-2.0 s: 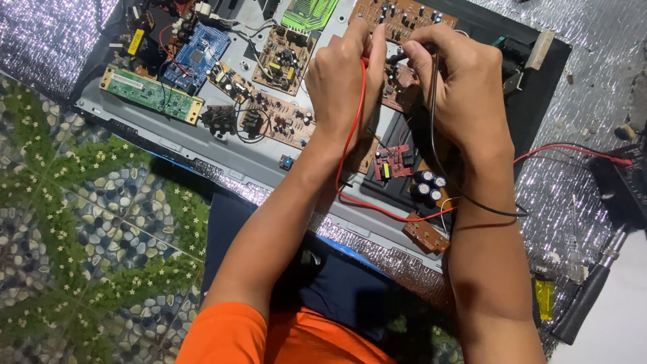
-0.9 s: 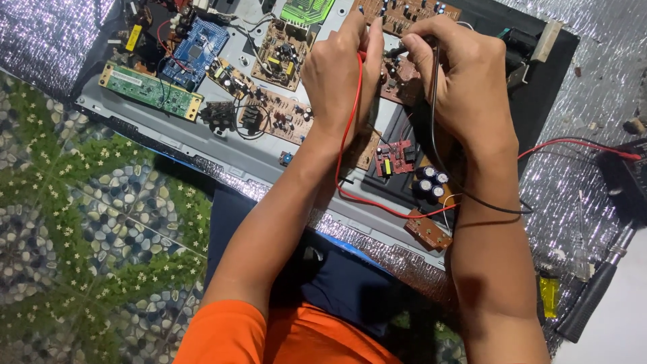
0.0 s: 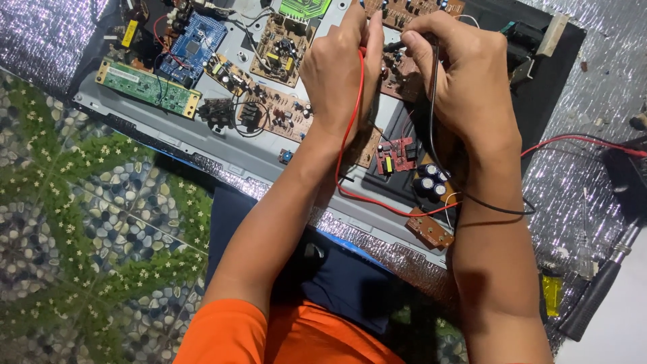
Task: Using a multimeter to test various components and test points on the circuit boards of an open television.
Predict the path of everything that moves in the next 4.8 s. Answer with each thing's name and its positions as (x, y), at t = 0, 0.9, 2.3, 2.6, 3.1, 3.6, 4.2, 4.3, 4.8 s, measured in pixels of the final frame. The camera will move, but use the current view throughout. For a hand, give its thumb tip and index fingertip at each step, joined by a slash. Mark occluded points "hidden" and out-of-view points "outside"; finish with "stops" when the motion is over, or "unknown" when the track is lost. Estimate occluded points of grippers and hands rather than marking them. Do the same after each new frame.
left hand: (374, 19)/(363, 33) (377, 16)/(364, 26) (382, 21)/(369, 34) (379, 19)/(364, 39) (380, 21)/(365, 39) (375, 24)/(360, 44) (374, 25)/(359, 46) (373, 24)/(359, 50) (369, 26)/(355, 43)

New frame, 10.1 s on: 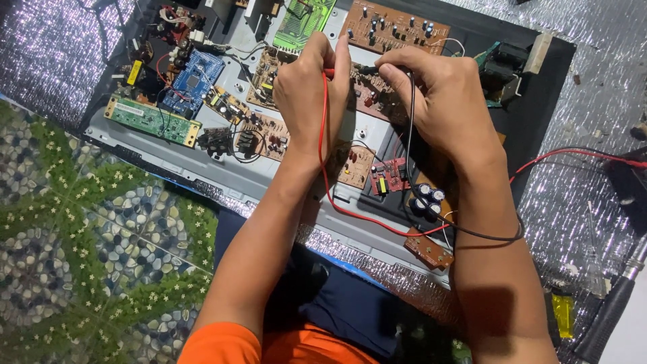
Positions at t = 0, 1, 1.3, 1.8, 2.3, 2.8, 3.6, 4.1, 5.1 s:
black multimeter probe: (373, 70) (372, 69) (372, 68) (369, 63) (368, 54) (366, 55) stops
left hand: (343, 40)/(330, 72) (344, 40)/(331, 72) (342, 40)/(331, 73) (341, 35)/(330, 71) (339, 29)/(328, 66) (334, 30)/(327, 68) (331, 33)/(327, 72) stops
right hand: (388, 71)/(384, 61) (387, 71)/(386, 60) (387, 68)/(385, 59) (390, 62)/(377, 54) (388, 56)/(376, 47) (389, 55)/(375, 49) (385, 56)/(372, 50) (386, 57)/(373, 50) (382, 61)/(371, 54)

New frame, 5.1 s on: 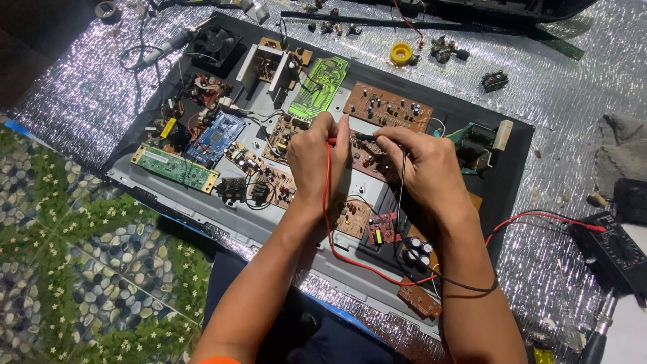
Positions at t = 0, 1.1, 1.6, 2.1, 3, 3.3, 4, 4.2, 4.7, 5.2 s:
red multimeter probe: (332, 141) (331, 141) (332, 142) (330, 143) (331, 136) (326, 135) stops
left hand: (344, 116)/(339, 141) (341, 117)/(335, 143) (343, 117)/(337, 143) (341, 118)/(337, 144) (344, 113)/(336, 138) (339, 111)/(331, 136) stops

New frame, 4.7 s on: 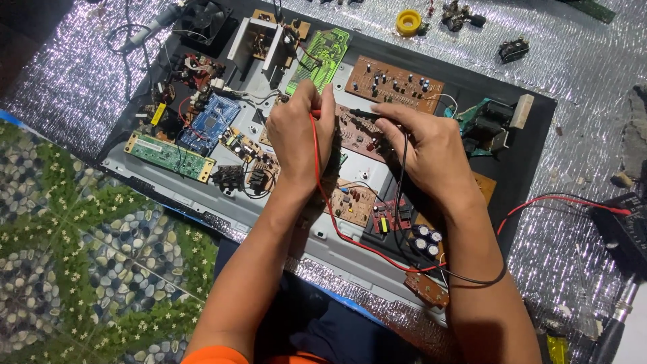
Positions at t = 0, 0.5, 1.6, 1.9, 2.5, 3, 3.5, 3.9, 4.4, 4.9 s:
red multimeter probe: (315, 112) (319, 115) (319, 114) (315, 115) (312, 130) (304, 133) stops
black multimeter probe: (365, 114) (363, 114) (365, 117) (365, 115) (365, 124) (356, 127) (350, 130) stops
left hand: (326, 86)/(321, 115) (331, 88)/(325, 115) (331, 87)/(324, 116) (327, 87)/(324, 116) (327, 101)/(320, 130) (315, 104)/(310, 135) (317, 106)/(314, 138) stops
right hand: (384, 120)/(374, 110) (380, 124)/(375, 116) (382, 126)/(376, 119) (383, 122)/(377, 116) (382, 119)/(378, 117) (374, 126)/(367, 123) (366, 132)/(357, 128) stops

